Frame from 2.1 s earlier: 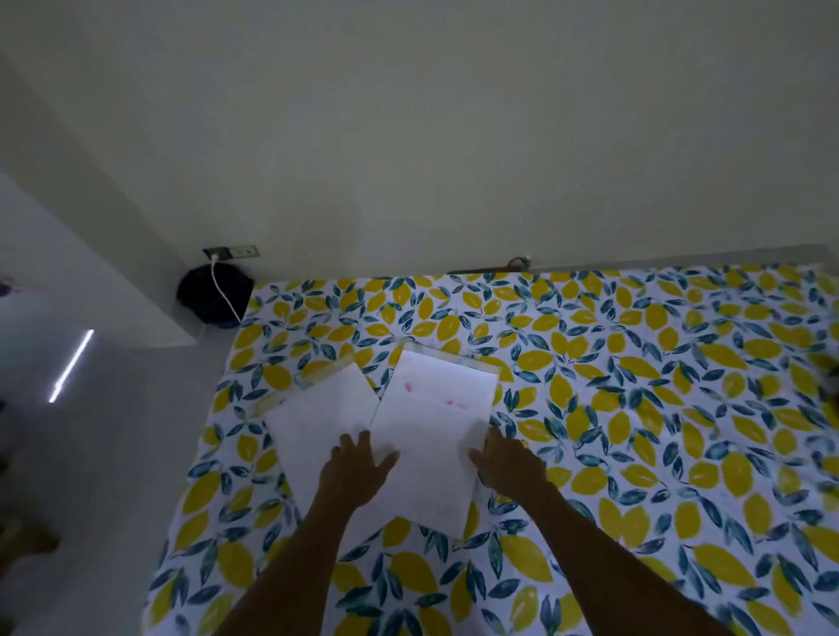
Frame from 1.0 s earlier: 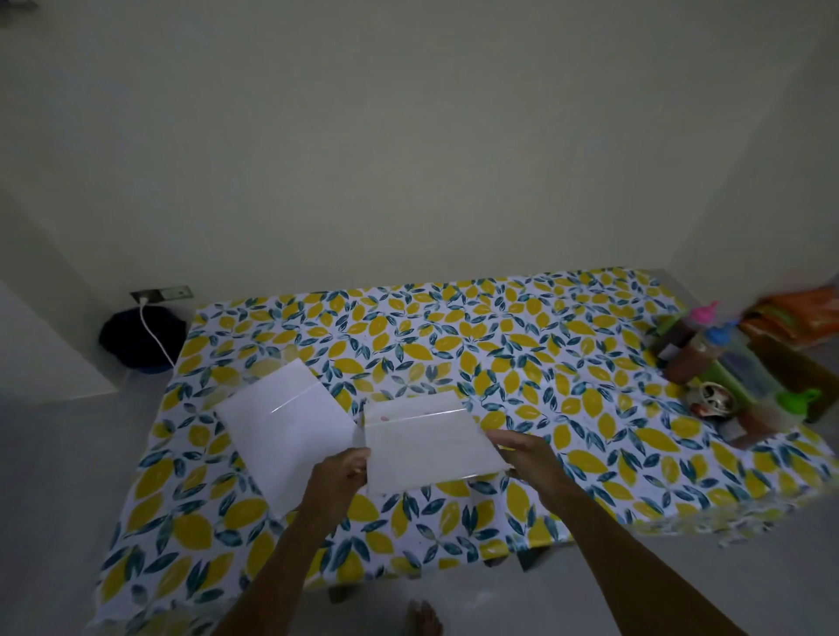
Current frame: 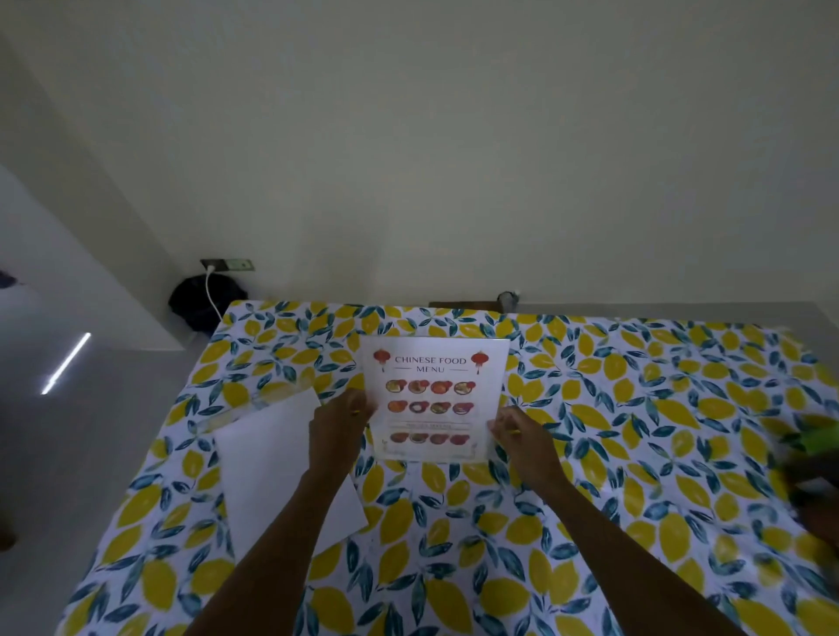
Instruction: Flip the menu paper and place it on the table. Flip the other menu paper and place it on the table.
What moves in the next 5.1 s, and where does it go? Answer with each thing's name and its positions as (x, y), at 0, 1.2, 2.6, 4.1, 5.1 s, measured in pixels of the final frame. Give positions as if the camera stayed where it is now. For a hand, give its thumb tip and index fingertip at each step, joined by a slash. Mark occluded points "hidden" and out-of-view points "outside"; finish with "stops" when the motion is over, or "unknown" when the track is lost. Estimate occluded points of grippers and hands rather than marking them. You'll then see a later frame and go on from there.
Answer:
Thai food menu with dish photos: (278, 472) (278, 472) (271, 505) (299, 397) (273, 402)
left hand: (371, 402)/(365, 411) (264, 491)/(249, 478) (174, 519)/(193, 502) (220, 404)/(217, 400) (377, 440)/(351, 404)
right hand: (491, 421)/(497, 429) (334, 481)/(349, 475) (331, 528)/(326, 507) (335, 399)/(336, 395) (496, 453)/(496, 434)

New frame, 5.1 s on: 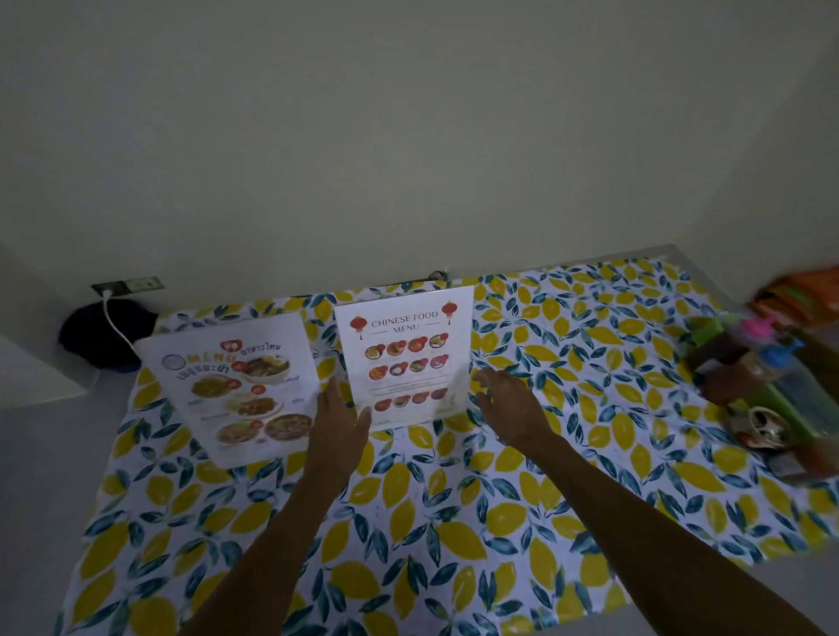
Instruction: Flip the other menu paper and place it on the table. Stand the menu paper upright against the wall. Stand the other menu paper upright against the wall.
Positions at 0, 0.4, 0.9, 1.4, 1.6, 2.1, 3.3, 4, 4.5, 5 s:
Chinese food menu with red lanterns: (408, 358) (411, 357) (479, 299) (604, 220) (635, 204) (631, 220) (618, 245) (618, 245) (618, 245) hidden
Thai food menu with dish photos: (240, 391) (240, 391) (240, 391) (240, 391) (240, 391) (240, 391) (240, 391) (240, 391) (240, 391) (260, 387)
left hand: (368, 407)/(333, 380) (368, 389)/(358, 389) (445, 321)/(435, 318) (600, 242)/(582, 241) (640, 222)/(619, 221) (640, 227)/(626, 229) (629, 231)/(612, 238) (555, 322)/(521, 312) (337, 477)/(298, 474) (214, 461)/(169, 438)
right hand: (480, 392)/(475, 378) (460, 373)/(466, 377) (540, 315)/(540, 316) (672, 234)/(670, 232) (707, 216)/(705, 213) (699, 224)/(696, 223) (702, 225)/(703, 226) (595, 303)/(586, 278) (402, 429)/(395, 391) (306, 421)/(321, 403)

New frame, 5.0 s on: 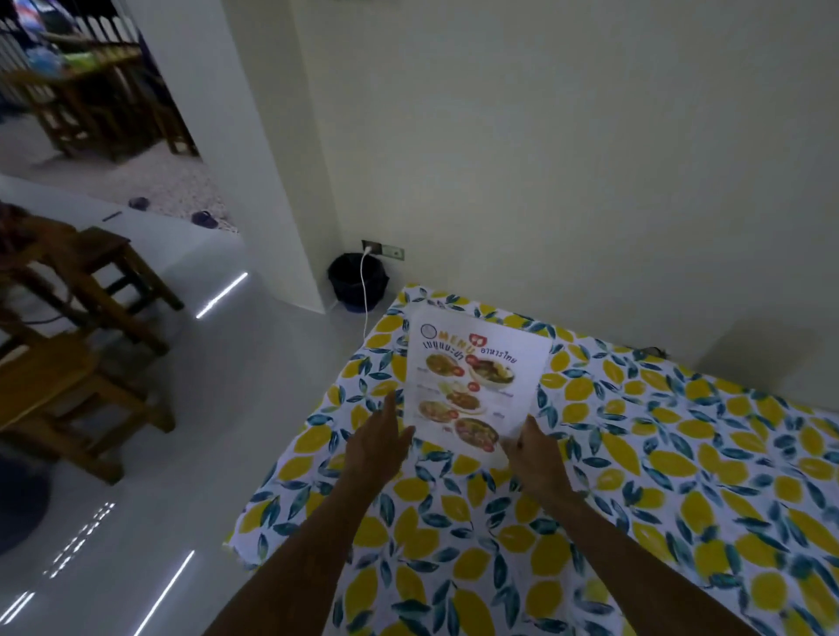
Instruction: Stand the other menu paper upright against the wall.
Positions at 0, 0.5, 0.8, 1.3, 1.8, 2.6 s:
Thai food menu with dish photos: (468, 384) (460, 317) (460, 247) (453, 256) (454, 259) (451, 265)
left hand: (416, 427)/(393, 388) (407, 325)/(398, 310) (412, 258)/(408, 251) (407, 262)/(405, 257) (406, 266)/(399, 264) (403, 271)/(397, 270)
right hand: (499, 439)/(516, 430) (490, 352)/(501, 366) (486, 279)/(496, 287) (471, 282)/(481, 285) (472, 286)/(484, 288) (469, 293)/(481, 297)

